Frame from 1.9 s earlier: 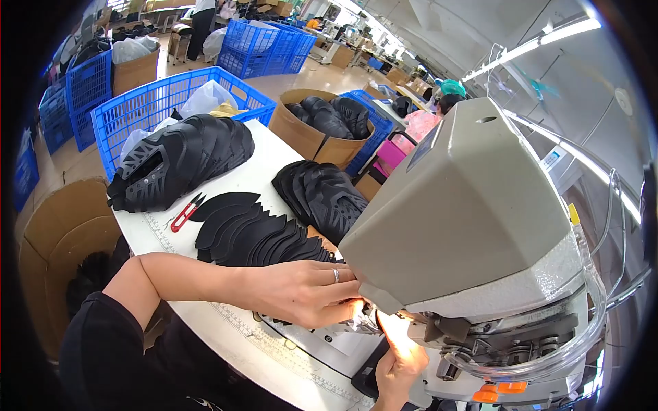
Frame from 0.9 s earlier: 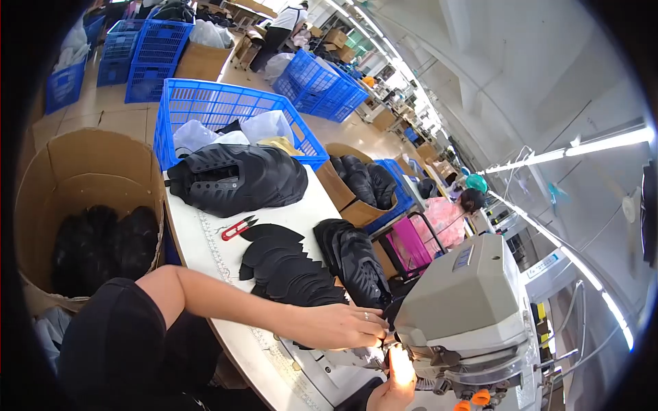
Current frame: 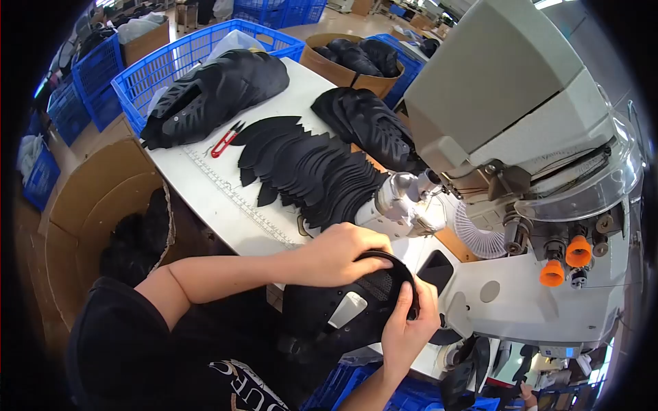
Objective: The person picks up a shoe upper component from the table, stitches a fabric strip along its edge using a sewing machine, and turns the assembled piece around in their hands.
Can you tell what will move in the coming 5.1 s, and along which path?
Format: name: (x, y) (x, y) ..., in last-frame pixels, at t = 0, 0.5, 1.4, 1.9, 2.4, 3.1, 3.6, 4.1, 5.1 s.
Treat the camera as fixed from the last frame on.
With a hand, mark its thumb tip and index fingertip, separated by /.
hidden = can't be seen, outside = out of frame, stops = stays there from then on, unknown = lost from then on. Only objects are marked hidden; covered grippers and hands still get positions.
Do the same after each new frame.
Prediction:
black shoe upper with toe cap: (341, 306) (341, 314) (340, 308) (341, 308) (340, 313) (340, 306) (345, 306) (345, 307) (295, 282)
left hand: (387, 269)/(386, 260) (391, 269)/(390, 282) (376, 282)/(401, 267) (375, 283)/(398, 267) (373, 292)/(390, 267) (374, 295)/(387, 267) (363, 283)/(384, 261) (355, 280)/(376, 264) (278, 237)/(299, 228)
right hand: (408, 287)/(411, 276) (427, 283)/(396, 282) (412, 291)/(390, 293) (402, 299)/(391, 291) (397, 302)/(387, 302) (399, 301)/(392, 289) (413, 296)/(409, 280) (415, 302)/(410, 285) (434, 324)/(437, 308)

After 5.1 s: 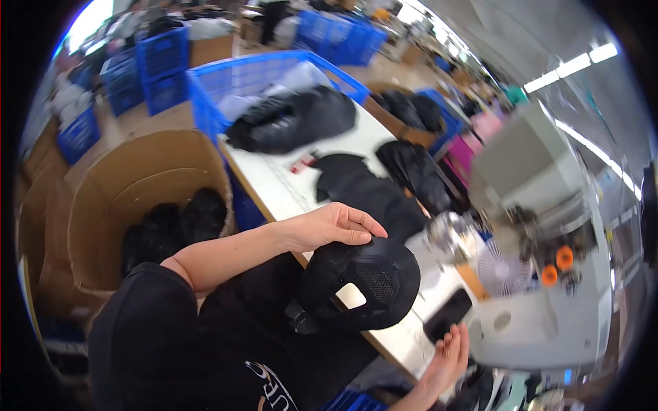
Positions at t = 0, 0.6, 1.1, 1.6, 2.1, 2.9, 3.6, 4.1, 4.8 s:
black shoe upper with toe cap: (358, 285) (255, 191) (294, 256) (310, 271) (340, 325) (340, 325) (294, 317) (292, 323) (353, 334)
red thread snips: (303, 163) (303, 163) (303, 163) (303, 163) (304, 161) (361, 254) (331, 226) stops
left hand: (369, 239)/(382, 237) (252, 131)/(264, 135) (309, 188)/(315, 195) (344, 217)/(348, 224) (290, 168)/(302, 157) (353, 265)/(361, 256) (324, 279)/(320, 280) (325, 256)/(332, 279) (363, 312)/(376, 296)
right hand: (458, 337)/(460, 326) (346, 285)/(346, 270) (337, 265)/(331, 254) (431, 311)/(424, 300) (425, 307)/(421, 293) (438, 305)/(441, 292) (269, 344)/(279, 327) (332, 335)/(327, 334) (401, 347)/(420, 336)

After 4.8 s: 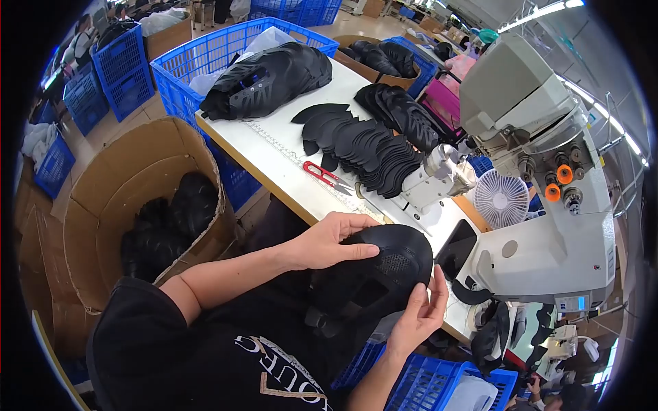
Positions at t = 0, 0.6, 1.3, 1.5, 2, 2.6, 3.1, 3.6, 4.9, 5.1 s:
black shoe upper with toe cap: (370, 279) (366, 288) (367, 293) (368, 290) (362, 288) (310, 184) (272, 83) (251, 91) stops
black mesh shoe upper: (407, 116) (407, 116) (407, 116) (407, 116) (407, 116) (407, 116) (407, 116) (407, 116) (467, 202) (459, 188)
left hand: (377, 252)/(386, 235) (396, 266)/(405, 235) (400, 251)/(413, 227) (394, 250)/(411, 228) (389, 255)/(407, 233) (277, 134)/(290, 127) (267, 32)/(266, 41) (344, 39)/(354, 33) (440, 173)/(453, 160) (445, 168)/(456, 153)
right hand: (421, 285)/(437, 271) (409, 271)/(433, 254) (425, 270)/(433, 253) (425, 274)/(429, 252) (428, 280)/(425, 249) (409, 271)/(410, 255) (408, 241)/(403, 236) (460, 151)/(463, 136) (496, 237)/(495, 219) (482, 221)/(485, 193)

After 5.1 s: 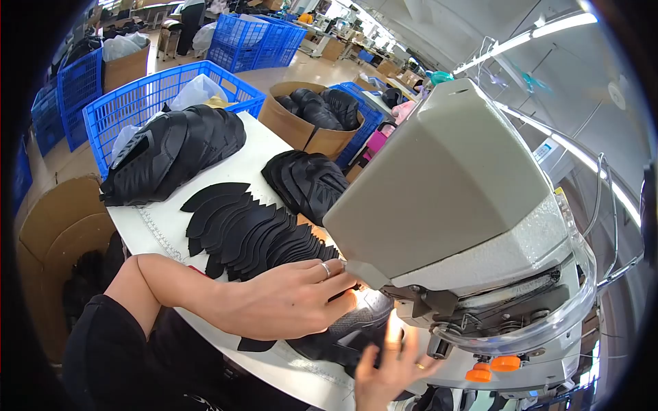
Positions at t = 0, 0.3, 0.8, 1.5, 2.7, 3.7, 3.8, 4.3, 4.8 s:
black mesh shoe upper: (352, 329) (323, 323) (322, 339) (322, 339) (320, 337) (333, 339) (330, 339) (338, 336) (349, 343)
curved black fabric strip: (257, 343) (219, 323) (249, 342) (253, 340) (275, 318) (307, 308) (312, 298) (309, 320) (314, 338)
left hand: (326, 311)/(343, 293) (305, 305)/(318, 281) (316, 318)/(331, 296) (321, 318)/(337, 291) (287, 299)/(330, 304) (316, 293)/(340, 284) (322, 291)/(343, 277) (318, 291)/(338, 284) (321, 298)/(333, 292)
right hand: (390, 354)/(397, 322) (358, 326)/(358, 308) (359, 333)/(359, 313) (359, 328)/(360, 309) (359, 326)/(359, 309) (351, 334)/(352, 312) (351, 337)/(354, 313) (362, 324)/(359, 308) (379, 323)/(370, 308)

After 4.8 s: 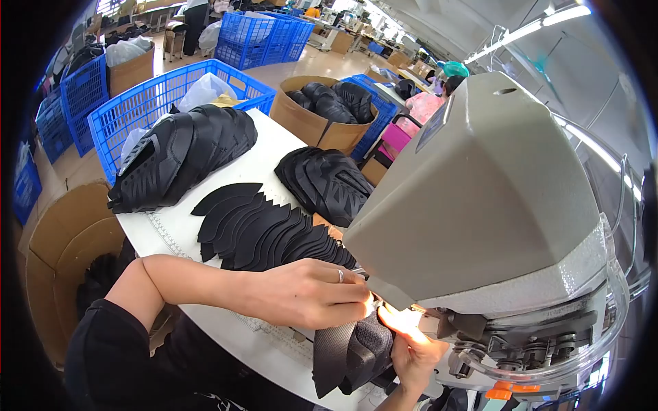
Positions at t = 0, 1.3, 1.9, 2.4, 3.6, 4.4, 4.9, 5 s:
black mesh shoe upper: (367, 351) (393, 323) (389, 317) (393, 316) (393, 315) (394, 313) (397, 316) (400, 317)
curved black fabric strip: (332, 351) (360, 355) (367, 359) (379, 359) (381, 356) (379, 354) (384, 350) (383, 348)
left hand: (340, 309)/(352, 304) (343, 320)/(348, 315) (352, 324)/(360, 321) (347, 328)/(363, 321) (353, 327)/(363, 320) (355, 324)/(361, 319) stops
right hand: (398, 330)/(389, 316) (357, 346)/(359, 338) (366, 343)/(373, 334) (384, 352)/(388, 340) (381, 355)/(394, 341) (377, 354)/(389, 337) (381, 354)/(390, 341) (380, 349)/(393, 334)

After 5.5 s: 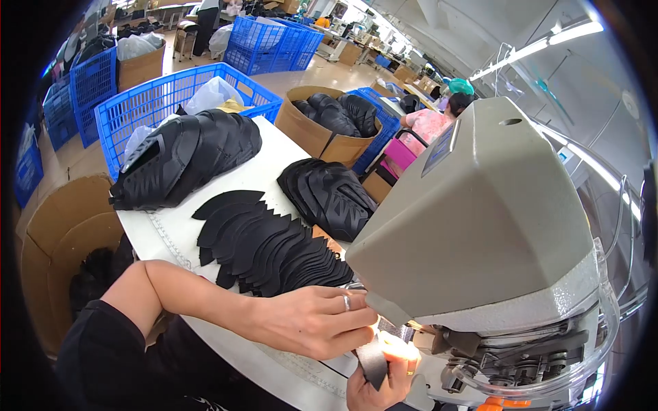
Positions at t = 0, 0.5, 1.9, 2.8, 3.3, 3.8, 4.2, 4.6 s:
black mesh shoe upper: (397, 332) (396, 333) (394, 332) (394, 332) (376, 367) (397, 334) stops
curved black fabric strip: (371, 360) (365, 358) (372, 352) (368, 345) (370, 340) stops
right hand: (365, 354)/(376, 344) (369, 365)/(371, 351) (368, 358)/(368, 344) (372, 360)/(370, 352) (383, 358)/(381, 348) (371, 358)/(368, 353) (372, 358)/(369, 351) (376, 357)/(368, 346)

